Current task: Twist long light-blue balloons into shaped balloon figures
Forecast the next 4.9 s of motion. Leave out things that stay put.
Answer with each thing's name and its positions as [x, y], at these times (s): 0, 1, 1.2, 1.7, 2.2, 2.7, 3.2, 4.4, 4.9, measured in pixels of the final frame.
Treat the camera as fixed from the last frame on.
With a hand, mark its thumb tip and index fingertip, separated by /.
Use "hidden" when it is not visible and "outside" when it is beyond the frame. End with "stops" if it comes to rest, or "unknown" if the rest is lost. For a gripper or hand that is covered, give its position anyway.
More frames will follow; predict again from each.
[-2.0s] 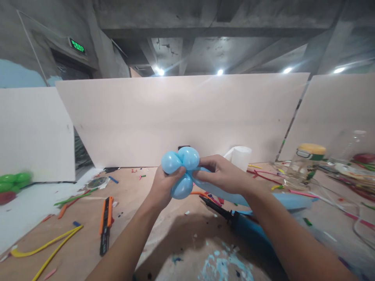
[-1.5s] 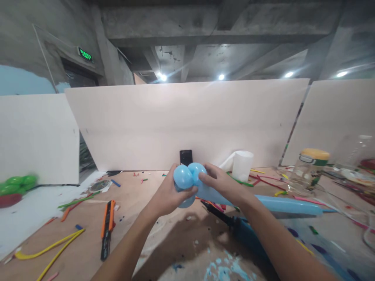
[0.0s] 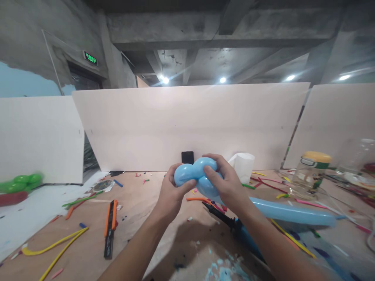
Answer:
long light-blue twisting balloon: [200, 176] [202, 179] [199, 177] [195, 177] [197, 179] [197, 181] [199, 183] [193, 189] [192, 191]
left hand: [196, 181]/[186, 166] [193, 178]/[183, 169] [197, 180]/[192, 172] [189, 171]/[188, 170] [188, 169]/[190, 168] [182, 166]/[190, 164] [181, 168]/[185, 164] [184, 167]/[180, 170] [183, 167]/[179, 168]
right hand: [205, 165]/[204, 159] [208, 162]/[206, 157] [199, 170]/[198, 161] [195, 184]/[201, 183] [204, 191]/[200, 173] [206, 182]/[202, 164] [203, 176]/[196, 169] [196, 185]/[194, 173] [194, 185]/[191, 176]

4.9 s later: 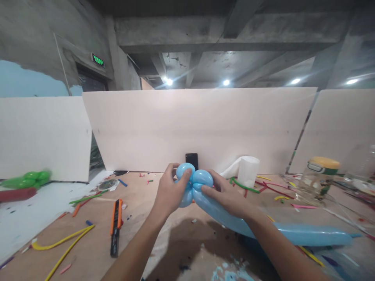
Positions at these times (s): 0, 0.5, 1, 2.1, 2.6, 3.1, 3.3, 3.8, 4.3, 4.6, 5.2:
long light-blue twisting balloon: [199, 193] [202, 190] [203, 190] [210, 180] [212, 178] [208, 178] [202, 183] [207, 197] [212, 188] [226, 200] [208, 182]
left hand: [190, 169]/[185, 169] [187, 167]/[185, 162] [186, 167]/[181, 161] unknown
right hand: [201, 186]/[197, 178] [208, 183]/[199, 175] [206, 178]/[198, 176] [215, 183]/[212, 170] [219, 181]/[215, 167] [213, 186]/[214, 177] [210, 190]/[210, 186] [207, 212]/[205, 194] [215, 203]/[216, 197] [208, 200]/[211, 201] [208, 194]/[207, 185]

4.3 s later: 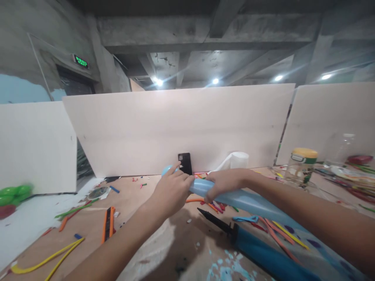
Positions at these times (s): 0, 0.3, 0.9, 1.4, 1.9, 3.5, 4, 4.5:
long light-blue twisting balloon: [202, 187] [216, 198] [199, 181] [184, 180] [185, 186] [212, 191] [178, 180] [183, 184]
left hand: [191, 188]/[197, 184] [191, 187]/[196, 183] [190, 187]/[198, 180] [172, 155]/[175, 160] unknown
right hand: [205, 202]/[207, 196] [199, 200]/[202, 201] [200, 193]/[198, 184] [192, 198]/[182, 170] [197, 201]/[190, 183] [179, 186]/[176, 189] [182, 193]/[181, 178] [195, 188]/[192, 180]

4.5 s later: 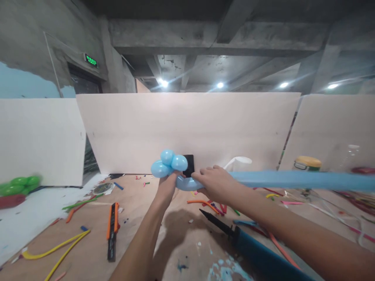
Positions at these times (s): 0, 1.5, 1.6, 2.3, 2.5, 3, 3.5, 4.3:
long light-blue twisting balloon: [189, 184] [198, 184] [197, 182] [195, 185] [194, 193] [199, 204] [201, 195] [204, 197]
right hand: [200, 189]/[197, 181] [206, 195]/[204, 195] [205, 194]/[205, 194] [208, 192]/[191, 182] [207, 198]/[198, 194] [214, 215]/[206, 209] [216, 205]/[204, 185] [209, 208]/[212, 199]

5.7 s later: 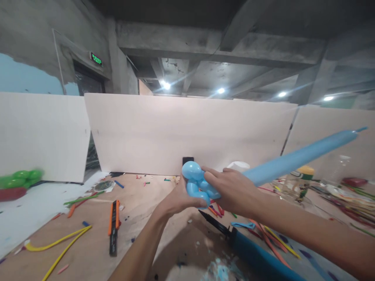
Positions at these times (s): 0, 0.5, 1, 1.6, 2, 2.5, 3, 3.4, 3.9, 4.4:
long light-blue twisting balloon: [200, 187] [203, 185] [202, 188] [198, 189] [203, 192] [201, 187] [200, 185] [203, 180] [202, 178] [207, 195]
left hand: [208, 204]/[199, 173] [211, 202]/[199, 170] [203, 202]/[196, 175] [204, 200]/[198, 174] [204, 187]/[198, 172] [198, 174]/[196, 177] [208, 203]/[199, 169] [205, 191]/[192, 165] [203, 191]/[190, 165] [203, 214]/[200, 174]
right hand: [220, 192]/[209, 185] [221, 196]/[214, 189] [205, 204]/[208, 185] [210, 201]/[203, 186] [214, 200]/[206, 187] [209, 193]/[205, 181] [206, 195]/[208, 183] [211, 191]/[205, 174] [210, 189]/[205, 181] [215, 213]/[214, 215]

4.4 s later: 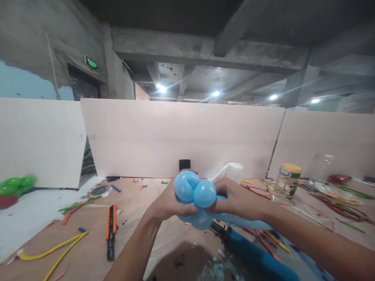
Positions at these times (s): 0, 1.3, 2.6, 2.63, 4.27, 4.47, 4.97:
long light-blue twisting balloon: [202, 194] [196, 186] [198, 198] [198, 198] [195, 179] [192, 174] [192, 178]
left hand: [198, 212]/[195, 175] [197, 194]/[198, 172] [191, 195]/[192, 177] [190, 195]/[192, 176] [206, 196]/[185, 159] [196, 184]/[184, 162] [191, 177]/[185, 165]
right hand: [209, 210]/[208, 213] [206, 191]/[205, 183] [201, 191]/[201, 178] [200, 190]/[201, 178] [202, 172]/[203, 174] [201, 177]/[200, 177] [195, 189]/[194, 184]

